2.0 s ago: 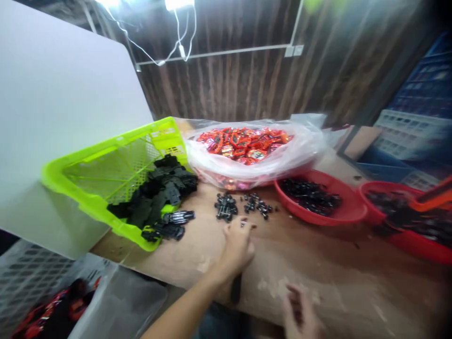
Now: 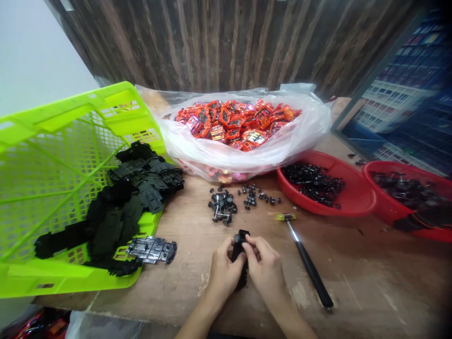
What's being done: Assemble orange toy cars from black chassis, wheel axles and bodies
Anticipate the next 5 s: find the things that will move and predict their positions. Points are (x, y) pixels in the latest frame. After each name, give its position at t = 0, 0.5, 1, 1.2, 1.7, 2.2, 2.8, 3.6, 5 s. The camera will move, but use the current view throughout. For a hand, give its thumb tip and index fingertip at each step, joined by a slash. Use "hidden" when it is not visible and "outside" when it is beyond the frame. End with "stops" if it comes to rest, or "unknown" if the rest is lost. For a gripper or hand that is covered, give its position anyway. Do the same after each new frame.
black toy car chassis: (240, 256) (241, 255) (241, 255) (236, 258) (199, 248) (215, 237) (214, 233) (203, 239) (243, 265)
orange toy car body: hidden hidden hidden hidden hidden hidden hidden (260, 236) (253, 255)
axle with black wheels: (241, 238) (243, 234) (243, 235) (243, 239) (192, 232) (206, 229) (206, 226) (197, 225) hidden
axle with black wheels: hidden hidden hidden hidden (224, 220) (238, 226) (229, 235) (213, 246) hidden
left hand: (246, 251)/(247, 244) (245, 249)/(247, 242) (248, 250)/(247, 245) (247, 254)/(241, 252) (204, 235)/(199, 232) (219, 228)/(213, 227) (220, 222)/(215, 221) (209, 227)/(200, 222) (256, 258)/(249, 237)
right hand: (249, 243)/(245, 241) (249, 240)/(247, 240) (249, 245)/(248, 240) (244, 252)/(243, 233) (227, 215)/(231, 216) (237, 235)/(238, 235) (236, 220)/(233, 211) (288, 227)/(280, 233) (253, 262)/(254, 241)

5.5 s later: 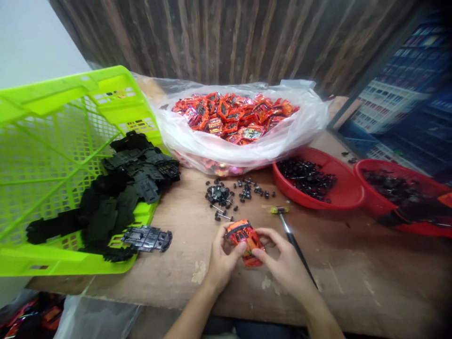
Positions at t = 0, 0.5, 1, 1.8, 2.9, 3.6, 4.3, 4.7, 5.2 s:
small hammer with yellow head and black handle: (295, 245) (295, 245) (295, 245) (295, 245) (289, 284) (268, 252) stops
black toy car chassis: (239, 247) (244, 242) (253, 262) (258, 260) (249, 245) (259, 252) hidden hidden hidden
black toy car chassis: (148, 239) (148, 239) (148, 239) (148, 239) (148, 239) (148, 239) (162, 233) (214, 239) (239, 245)
orange toy car body: (244, 242) (245, 250) (255, 254) (254, 244) (244, 231) (260, 239) (328, 243) stops
axle with black wheels: hidden (233, 238) (237, 251) hidden hidden hidden hidden hidden hidden
axle with black wheels: hidden hidden hidden hidden hidden hidden (267, 195) (276, 217) (281, 229)
left hand: (248, 246)/(240, 229) (244, 243)/(243, 236) (252, 267)/(247, 233) (256, 245)/(254, 249) (242, 236)/(242, 227) (251, 249)/(270, 240) (171, 227)/(167, 229) (221, 238)/(208, 224) (247, 239)/(239, 231)
right hand: (253, 250)/(252, 234) (254, 239)/(252, 245) (260, 245)/(255, 244) (267, 233)/(264, 242) (302, 313)/(293, 322) (271, 249)/(263, 237) (274, 206)/(269, 200) (277, 217)/(276, 216) (291, 237)/(283, 229)

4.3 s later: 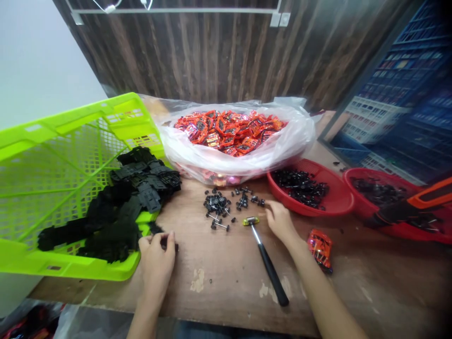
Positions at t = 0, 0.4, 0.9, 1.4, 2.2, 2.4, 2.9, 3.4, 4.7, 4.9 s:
black toy car chassis: (164, 241) (213, 245) (237, 251) (246, 255) (226, 239) (214, 237) (209, 226) (217, 226) (242, 242) (248, 247)
orange toy car body: hidden hidden hidden hidden hidden hidden hidden hidden (287, 239) (261, 247)
axle with black wheels: (263, 203) (272, 225) (278, 237) (248, 236) (226, 222) (207, 224) (200, 221) (206, 220) (235, 227) (246, 230)
axle with black wheels: hidden hidden hidden hidden (254, 197) (255, 203) (227, 224) (228, 230) (247, 254) hidden
left hand: (173, 235)/(168, 237) (218, 243)/(207, 231) (244, 245)/(236, 238) (251, 252)/(251, 245) (234, 234)/(228, 225) (218, 227)/(211, 221) (213, 221)/(206, 220) (218, 219)/(212, 217) (239, 237)/(233, 223) (249, 246)/(244, 228)
right hand: (270, 214)/(265, 208) (273, 224)/(273, 224) (288, 244)/(279, 237) (255, 249)/(250, 236) (259, 199)/(254, 198) (256, 205)/(251, 203) (229, 229)/(228, 231) (243, 175)/(238, 173) (276, 248)/(290, 236) (258, 256)/(268, 235)

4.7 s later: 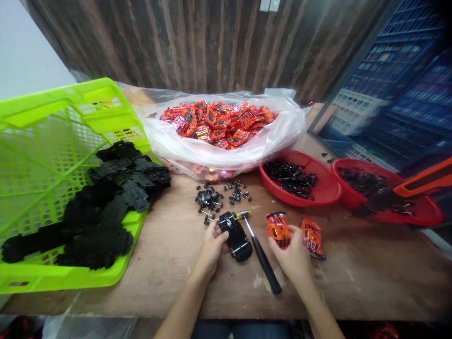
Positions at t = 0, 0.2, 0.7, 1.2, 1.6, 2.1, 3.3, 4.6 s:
small hammer with yellow head and black handle: (259, 250) (259, 250) (259, 250) (259, 250) (259, 250) (259, 250) (259, 250) (270, 273)
black toy car chassis: (235, 236) (241, 241) (241, 242) (243, 248) (224, 250) (230, 250) (232, 260) (224, 246)
orange toy car body: (279, 230) (255, 240) (254, 242) (249, 245) (230, 245) (234, 256) (233, 254) (212, 236)
axle with black wheels: (228, 222) (239, 224) hidden hidden hidden (222, 246) (219, 254) hidden
left hand: (232, 232)/(226, 218) (242, 240)/(237, 223) (246, 242)/(243, 223) (254, 247)/(246, 228) (228, 246)/(222, 232) (229, 253)/(230, 243) (233, 259)/(230, 252) (218, 239)/(216, 220)
right hand: (269, 239)/(282, 227) (251, 249)/(261, 227) (249, 251)/(259, 231) (254, 246)/(252, 228) (235, 252)/(234, 238) (240, 244)/(237, 252) (244, 258)/(237, 254) (281, 296)/(272, 293)

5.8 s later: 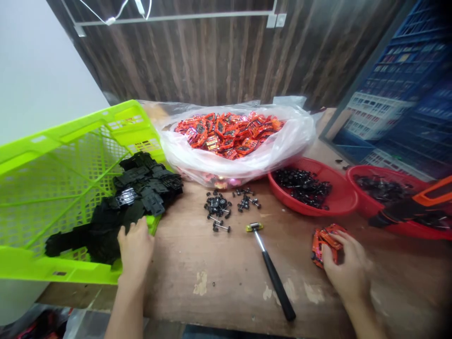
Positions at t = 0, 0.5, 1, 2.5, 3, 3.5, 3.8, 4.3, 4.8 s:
black toy car chassis: (134, 235) (223, 247) (234, 262) (250, 256) (205, 250) (221, 233) (222, 233) (186, 260) (236, 232)
orange toy car body: hidden hidden hidden hidden hidden hidden hidden (249, 148) (288, 242)
axle with black wheels: hidden (271, 208) (284, 243) (255, 232) (200, 234) (211, 227) (210, 226) (177, 244) (231, 217)
axle with black wheels: hidden hidden hidden hidden (230, 225) (235, 235) (232, 234) (192, 270) (241, 245)
left hand: (141, 233)/(146, 217) (210, 224)/(212, 215) (230, 263)/(226, 257) (256, 251)/(257, 246) (209, 241)/(203, 235) (224, 228)/(214, 228) (224, 227)/(216, 227) (189, 246)/(183, 244) (241, 222)/(229, 215)
right hand: (324, 245)/(327, 236) (272, 214)/(268, 211) (289, 239)/(283, 237) (260, 246)/(256, 226) (232, 230)/(228, 228) (238, 241)/(239, 243) (232, 238)/(237, 235) (246, 148)/(243, 147) (277, 214)/(278, 221)

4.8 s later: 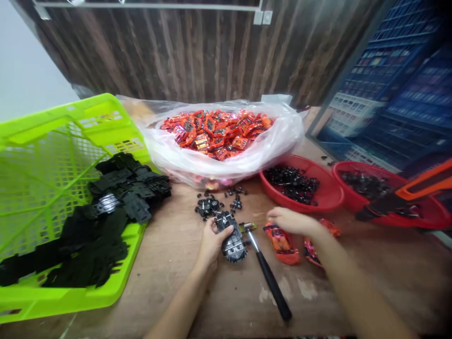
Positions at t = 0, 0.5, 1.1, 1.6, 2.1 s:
black toy car chassis: (230, 236) (246, 257) (251, 264) (233, 278) (242, 260)
orange toy car body: (282, 243) (284, 248) (260, 260) (241, 272) (247, 268)
axle with black wheels: (224, 220) (238, 240) hidden hidden (231, 254)
axle with black wheels: (235, 250) (250, 270) hidden hidden hidden
left hand: (235, 226)/(222, 218) (243, 252)/(234, 240) (261, 263)/(253, 243) (240, 275)/(231, 254) (243, 260)/(238, 246)
right hand: (271, 214)/(272, 221) (279, 265)/(291, 254) (259, 272)/(268, 248) (245, 269)/(240, 252) (251, 271)/(248, 259)

